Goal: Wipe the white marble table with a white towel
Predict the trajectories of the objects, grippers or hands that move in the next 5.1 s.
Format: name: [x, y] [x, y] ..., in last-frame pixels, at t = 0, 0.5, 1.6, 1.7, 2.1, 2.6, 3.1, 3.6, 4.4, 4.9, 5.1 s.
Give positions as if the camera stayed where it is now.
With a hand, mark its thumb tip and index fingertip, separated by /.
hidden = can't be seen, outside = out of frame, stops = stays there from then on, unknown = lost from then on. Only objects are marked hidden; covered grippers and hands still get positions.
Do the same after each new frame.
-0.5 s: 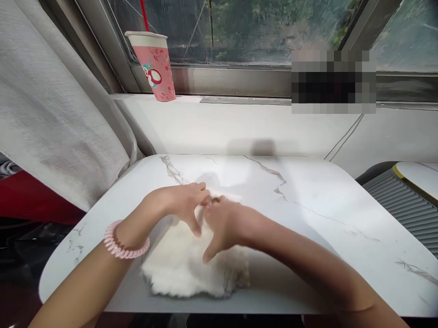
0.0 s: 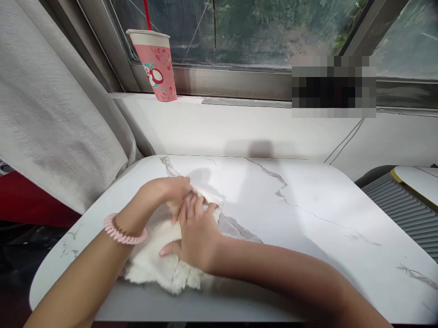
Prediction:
white towel: [177, 241] [186, 170] [88, 275] [88, 273] [114, 213] [145, 178] [111, 226] [115, 266] [188, 175] [198, 241] [216, 279]
left hand: [179, 219]/[185, 203] [178, 167]/[185, 159] [82, 249]/[100, 236] [77, 248]/[95, 236] [117, 192]/[126, 189] [143, 165]/[148, 164] [112, 208]/[124, 200] [124, 234]/[134, 219] [183, 164]/[187, 162] [199, 228]/[204, 210] [217, 272]/[222, 238]
right hand: [162, 251]/[180, 204] [180, 172]/[185, 157] [61, 303]/[96, 234] [58, 302]/[93, 234] [98, 221]/[127, 191] [132, 183]/[150, 165] [106, 237]/[125, 200] [122, 276]/[126, 221] [185, 178]/[187, 162] [202, 253]/[199, 211] [227, 291]/[210, 239]

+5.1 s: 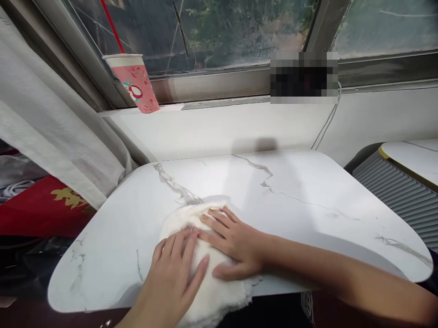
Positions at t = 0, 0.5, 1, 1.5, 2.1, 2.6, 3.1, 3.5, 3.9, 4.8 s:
white towel: [202, 264] [230, 197] [266, 178] [289, 211] [317, 211] [305, 168] [324, 183] [367, 235] [357, 247] [282, 164]
left hand: [204, 258]/[206, 228] [233, 190]/[231, 179] [269, 172]/[265, 164] [295, 207]/[289, 184] [332, 206]/[315, 184] [320, 164]/[308, 152] [340, 183]/[320, 165] [395, 238]/[363, 202] [371, 248]/[345, 210] [286, 160]/[281, 149]
right hand: [212, 273]/[196, 231] [238, 196]/[228, 178] [273, 168]/[264, 168] [289, 191]/[280, 191] [324, 189]/[318, 191] [312, 157]/[307, 155] [331, 173]/[324, 170] [380, 221]/[364, 209] [361, 231]/[344, 218] [284, 153]/[281, 152]

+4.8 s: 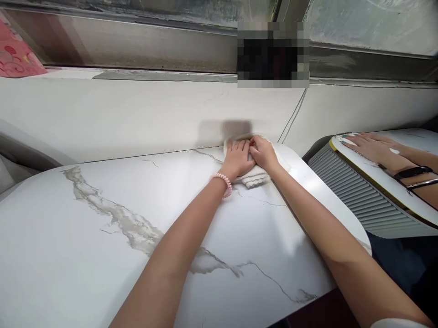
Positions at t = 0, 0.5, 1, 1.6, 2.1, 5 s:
white towel: [250, 160] [242, 175] [273, 238] [238, 258] [203, 196] [189, 196]
left hand: [255, 157]/[249, 143] [250, 172]/[240, 156] [281, 233]/[268, 200] [250, 252]/[242, 212] [208, 191]/[204, 171] [187, 200]/[182, 182]
right hand: [252, 148]/[249, 148] [246, 163]/[241, 161] [275, 218]/[267, 212] [242, 232]/[235, 218] [202, 179]/[201, 177] unknown

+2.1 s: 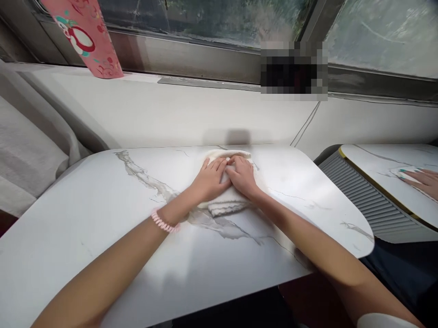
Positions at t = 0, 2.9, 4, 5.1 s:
white towel: [227, 182] [216, 182] [216, 185] [193, 224]
left hand: [233, 177]/[229, 162] [215, 184]/[210, 170] [211, 174]/[208, 161] [195, 206]/[196, 186]

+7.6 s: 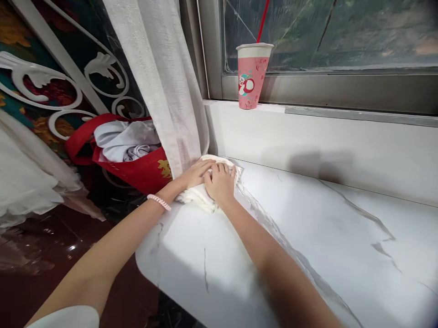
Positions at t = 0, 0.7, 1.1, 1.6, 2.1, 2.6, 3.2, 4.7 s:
white towel: [207, 183] [183, 231] [173, 246] [222, 194] [241, 195] [216, 295] [275, 209] outside
right hand: [209, 171]/[210, 166] [175, 214]/[183, 202] [155, 260]/[163, 244] [224, 183]/[225, 175] [241, 187]/[243, 179] [210, 308]/[214, 257] [278, 199]/[271, 188] outside/[363, 296]

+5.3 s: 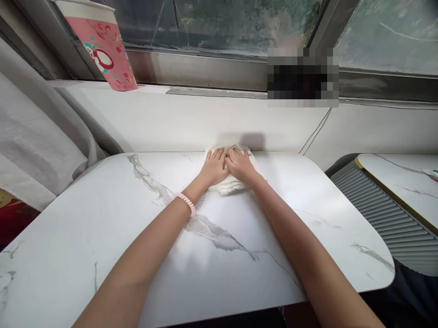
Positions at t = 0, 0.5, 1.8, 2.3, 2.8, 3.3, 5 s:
white towel: [229, 169] [244, 178] [276, 188] [280, 167] [329, 215] [316, 194] [290, 210]
left hand: [230, 166]/[229, 152] [246, 173]/[240, 159] [282, 185]/[273, 167] [288, 163]/[279, 152] [349, 220]/[328, 193] [338, 203]/[323, 178] [303, 211]/[297, 188]
right hand: [227, 159]/[223, 159] [243, 167]/[237, 164] [277, 175]/[272, 170] [286, 158]/[279, 154] [334, 201]/[325, 195] [326, 182]/[319, 177] [294, 195]/[286, 190]

